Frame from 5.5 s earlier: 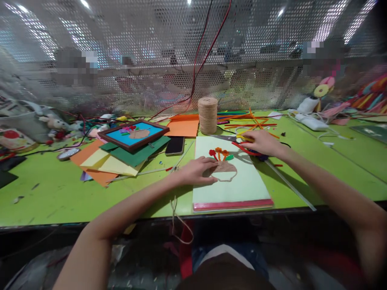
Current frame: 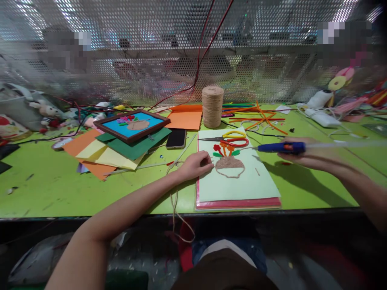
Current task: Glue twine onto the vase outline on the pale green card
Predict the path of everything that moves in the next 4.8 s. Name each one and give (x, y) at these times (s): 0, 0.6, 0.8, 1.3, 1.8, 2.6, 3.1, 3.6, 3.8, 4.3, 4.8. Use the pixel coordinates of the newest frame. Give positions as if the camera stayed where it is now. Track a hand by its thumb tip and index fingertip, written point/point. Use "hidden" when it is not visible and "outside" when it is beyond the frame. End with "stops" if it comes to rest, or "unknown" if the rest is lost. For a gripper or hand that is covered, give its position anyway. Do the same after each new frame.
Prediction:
length of jute twine: (175, 214) (175, 215) (175, 215) (199, 200) (201, 210) (201, 211) (201, 211) (210, 202) (211, 202) stops
left hand: (213, 165)/(209, 165) (216, 163)/(218, 156) (219, 177)/(226, 148) (217, 174)/(221, 145) (214, 169)/(214, 169) (213, 173)/(218, 172) (212, 173)/(217, 171) (215, 174)/(218, 172) (214, 174)/(218, 173) (214, 173)/(215, 173) (214, 174)/(218, 172)

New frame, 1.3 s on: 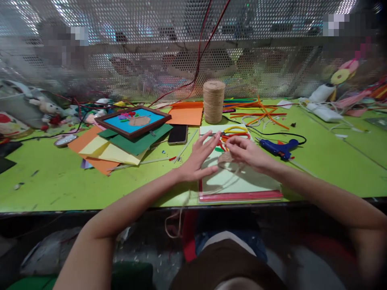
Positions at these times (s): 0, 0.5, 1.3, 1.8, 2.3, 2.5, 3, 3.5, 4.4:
length of jute twine: (203, 193) (204, 204) (203, 204) (204, 204) (212, 196) (214, 196) (214, 195) (215, 195) (220, 194)
left hand: (219, 168)/(224, 139) (216, 163)/(216, 164) (215, 168)/(220, 167) (214, 168)/(219, 166) (217, 168)/(220, 167) (216, 169)/(220, 168) (216, 168)/(217, 168) (217, 169)/(220, 167) (232, 169)/(235, 167)
right hand: (224, 147)/(223, 149) (239, 156)/(239, 160) (234, 156)/(238, 162) (234, 158)/(239, 164) (237, 158)/(243, 160) (238, 158)/(244, 161) (241, 159)/(245, 162) (243, 163)/(245, 163) (245, 162)/(244, 159)

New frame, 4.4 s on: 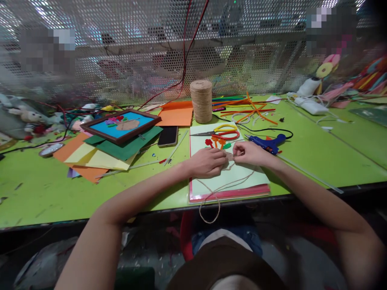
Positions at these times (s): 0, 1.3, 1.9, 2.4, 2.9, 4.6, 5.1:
red and yellow handled scissors: (218, 133) (218, 133) (250, 134) (294, 161) (273, 168) (270, 172) (270, 172)
left hand: (223, 167)/(226, 165) (228, 164)/(234, 160) (229, 164)/(234, 160) (230, 164)/(235, 161) (229, 162)/(232, 160) (230, 165)/(229, 164) (231, 167)/(231, 164)
right hand: (236, 159)/(235, 156) (228, 135)/(224, 131) (254, 141)/(257, 132) (301, 167)/(301, 156) (282, 172)/(280, 162) (277, 180)/(283, 179) (279, 180)/(278, 175)

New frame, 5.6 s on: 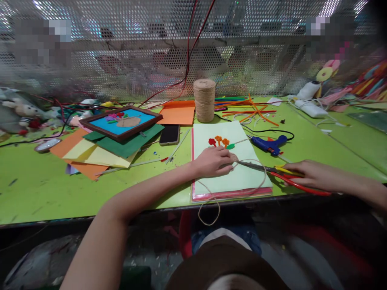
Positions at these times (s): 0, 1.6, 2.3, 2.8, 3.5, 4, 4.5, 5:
red and yellow handled scissors: (273, 172) (250, 142) (231, 127) stops
blue hot glue gun: (268, 145) (268, 145) (268, 145) (268, 145) (266, 146) (284, 121) (266, 121) (266, 123)
length of jute twine: (214, 196) hidden (211, 172) (207, 167) stops
right hand: (283, 178)/(277, 170) (253, 147)/(259, 146) (235, 129)/(235, 125) (256, 127)/(250, 126) (282, 144)/(266, 139) (266, 129)/(273, 129) (253, 127)/(262, 130) (253, 130)/(257, 131)

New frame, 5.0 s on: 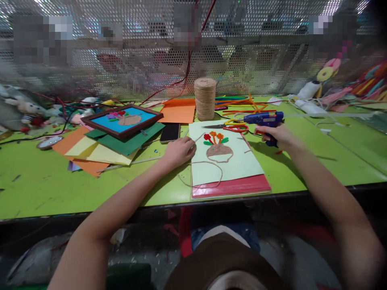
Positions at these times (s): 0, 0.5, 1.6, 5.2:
blue hot glue gun: (265, 120) (251, 132) (316, 103) (250, 142)
left hand: (195, 147)/(194, 146) (217, 133)/(215, 126) (248, 133)/(245, 137) unknown
right hand: (253, 128)/(258, 130) (244, 138)/(246, 136) (294, 109)/(299, 111) (252, 150)/(257, 151)

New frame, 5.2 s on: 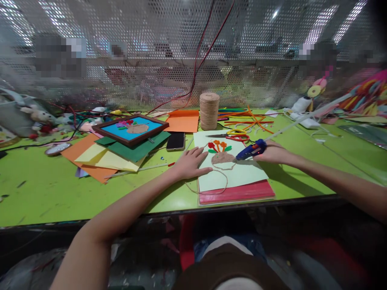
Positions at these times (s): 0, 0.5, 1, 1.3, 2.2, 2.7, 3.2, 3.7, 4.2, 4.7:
blue hot glue gun: (253, 150) (259, 141) (260, 145) (264, 145) stops
length of jute twine: (215, 176) (215, 176) (209, 171) (210, 171) (236, 165) (223, 176) (216, 179) stops
right hand: (254, 158)/(259, 159) (259, 149)/(262, 148) (269, 147)/(260, 142) (243, 149)/(239, 150) unknown

